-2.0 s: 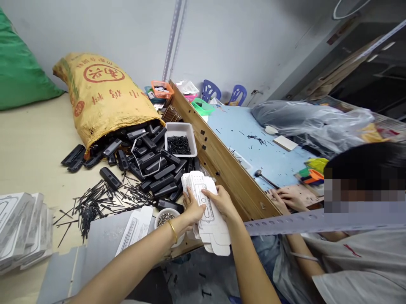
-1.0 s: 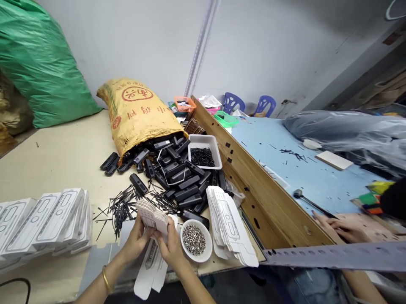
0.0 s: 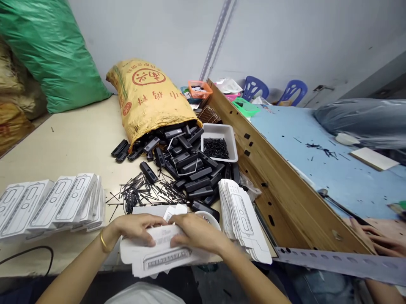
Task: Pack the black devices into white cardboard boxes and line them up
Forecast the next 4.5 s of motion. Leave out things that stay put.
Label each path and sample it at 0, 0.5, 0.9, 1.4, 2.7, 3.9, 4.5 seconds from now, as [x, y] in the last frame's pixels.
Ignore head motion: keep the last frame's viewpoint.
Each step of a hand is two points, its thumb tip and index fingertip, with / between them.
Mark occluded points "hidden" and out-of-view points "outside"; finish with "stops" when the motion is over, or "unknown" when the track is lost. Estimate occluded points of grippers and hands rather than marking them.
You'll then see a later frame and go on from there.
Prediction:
stack of flat white box blanks: [164, 251] [172, 234] [172, 224] [173, 227] stops
black plastic device: [148, 173] [148, 173] [148, 173] [150, 167] [161, 196] [156, 202] [128, 221]
left hand: [156, 240]/[169, 225] [160, 249]/[156, 225] [168, 239]/[165, 216] [157, 172]/[143, 158] [153, 185]/[157, 184] [146, 194]/[149, 187] [134, 206]/[129, 196]
right hand: [175, 239]/[171, 225] [184, 242]/[183, 242] [180, 232]/[184, 242] [204, 224]/[203, 227] [176, 202]/[174, 203] [172, 212]/[170, 209] [169, 214]/[166, 213]

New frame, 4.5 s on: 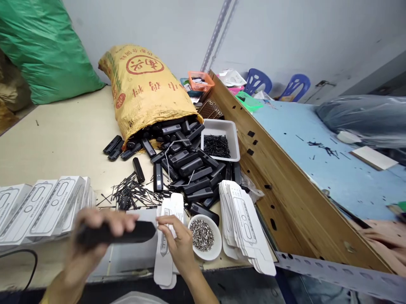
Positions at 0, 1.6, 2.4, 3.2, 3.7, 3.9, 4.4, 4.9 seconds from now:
black plastic device: [117, 232] [141, 201] [138, 199] [138, 199] [138, 199] [138, 199] [140, 192] [128, 209]
white cardboard box: hidden [165, 242] [158, 241] [156, 240] [152, 243] [145, 245] [114, 217] [129, 209]
left hand: [125, 215]/[119, 204] [139, 190]/[141, 186] [165, 221]/[175, 221] [163, 220]/[157, 194] [160, 224]/[143, 195] [155, 218]/[139, 196] [125, 223]/[114, 206] [134, 214]/[129, 193]

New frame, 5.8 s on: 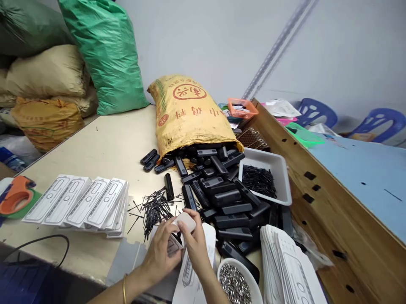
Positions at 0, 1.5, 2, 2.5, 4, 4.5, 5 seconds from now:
stack of flat white box blanks: [192, 274] [192, 274] [192, 274] [192, 274] [207, 290] [191, 282] [192, 281]
black plastic device: [169, 187] [169, 187] [169, 187] [172, 184] [178, 237] [179, 222] [177, 209]
white cardboard box: [178, 234] [28, 201] [31, 204] hidden hidden hidden hidden
left hand: [176, 244]/[177, 224] [52, 178]/[56, 182] [140, 197]/[139, 183] [177, 191]/[168, 177] [180, 241]/[177, 227] [178, 220]/[177, 215] [181, 206]/[175, 197]
right hand: [183, 221]/[183, 213] [119, 175]/[119, 174] [176, 195]/[173, 189] [228, 280]/[227, 285] [226, 265]/[223, 263] [190, 271]/[186, 251] [232, 276]/[228, 275]

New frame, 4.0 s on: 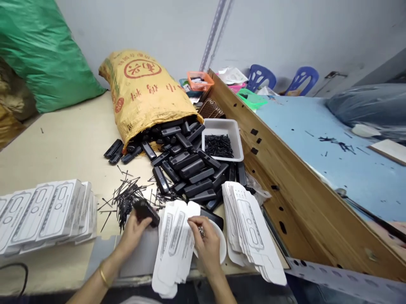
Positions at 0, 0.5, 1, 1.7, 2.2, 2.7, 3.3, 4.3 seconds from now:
stack of flat white box blanks: [174, 246] [166, 243] [167, 242] [167, 242] [167, 247] [149, 257] stops
black plastic device: [146, 212] [143, 198] [142, 187] [138, 183] [144, 181] [144, 181] [144, 181] [139, 175]
white cardboard box: hidden hidden hidden [164, 244] [161, 235] [162, 249] [166, 246] [127, 204]
left hand: [149, 215]/[147, 203] [144, 197]/[145, 192] [147, 183]/[143, 177] [144, 178]/[132, 168] [164, 237]/[165, 208] [172, 237]/[181, 237] [170, 222]/[161, 195] [135, 210]/[125, 195]
right hand: [190, 220]/[189, 219] [166, 235]/[161, 220] [199, 226]/[197, 226] [186, 211]/[184, 212] [180, 208]/[180, 205] [166, 210]/[174, 214] [175, 205]/[175, 203] [143, 186]/[143, 178]

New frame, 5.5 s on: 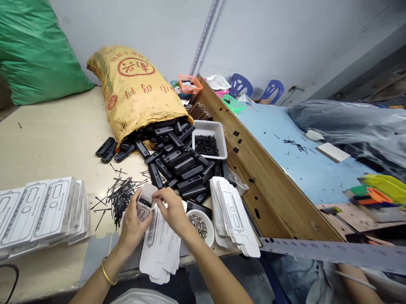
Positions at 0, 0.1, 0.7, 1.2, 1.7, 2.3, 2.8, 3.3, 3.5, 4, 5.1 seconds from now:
black plastic device: [155, 176] [155, 176] [155, 176] [155, 176] [155, 176] [155, 176] [155, 176] [155, 176] [155, 176] [154, 172] [143, 199]
white cardboard box: [145, 208] [143, 207] [141, 206] [36, 190] [11, 206] stops
white cardboard box: hidden hidden hidden hidden [158, 238] [155, 235] [154, 242] [132, 240] [125, 224] [141, 190] [141, 190]
left hand: [150, 208]/[140, 187] [149, 209]/[138, 189] [150, 207]/[138, 190] [61, 190]/[32, 175] [160, 234]/[157, 206] [162, 214]/[160, 198] [160, 216]/[143, 194] [139, 212]/[133, 196] [135, 197]/[129, 185] [159, 181]/[148, 163] [145, 194]/[151, 192]
right hand: [159, 194]/[156, 195] [155, 201]/[151, 200] [146, 201]/[141, 198] [170, 194]/[167, 192] [170, 217]/[170, 204] [173, 195]/[174, 195] [166, 196]/[163, 202] [172, 212]/[169, 207] [199, 222]/[197, 224] [196, 215]/[196, 216] [165, 211]/[162, 213]

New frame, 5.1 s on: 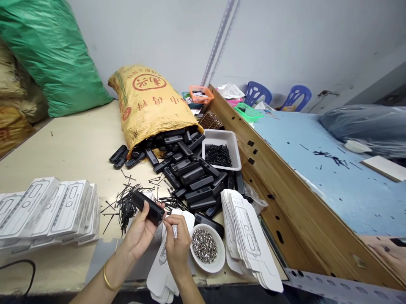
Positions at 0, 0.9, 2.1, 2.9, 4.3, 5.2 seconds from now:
black plastic device: [147, 208] [142, 211] [136, 215] [138, 224] [135, 213] [137, 226]
white cardboard box: [147, 196] [147, 196] [147, 196] [147, 196] [147, 196] [177, 176]
left hand: [149, 202]/[155, 200] [145, 207]/[148, 203] [142, 214]/[139, 202] [140, 219]/[147, 212] [136, 210]/[141, 203] [136, 230]/[132, 214]
right hand: [168, 221]/[164, 223] [162, 223]/[158, 225] [161, 232]/[156, 235] [165, 241]/[162, 244] [158, 234]/[153, 235] [173, 175]/[190, 160]

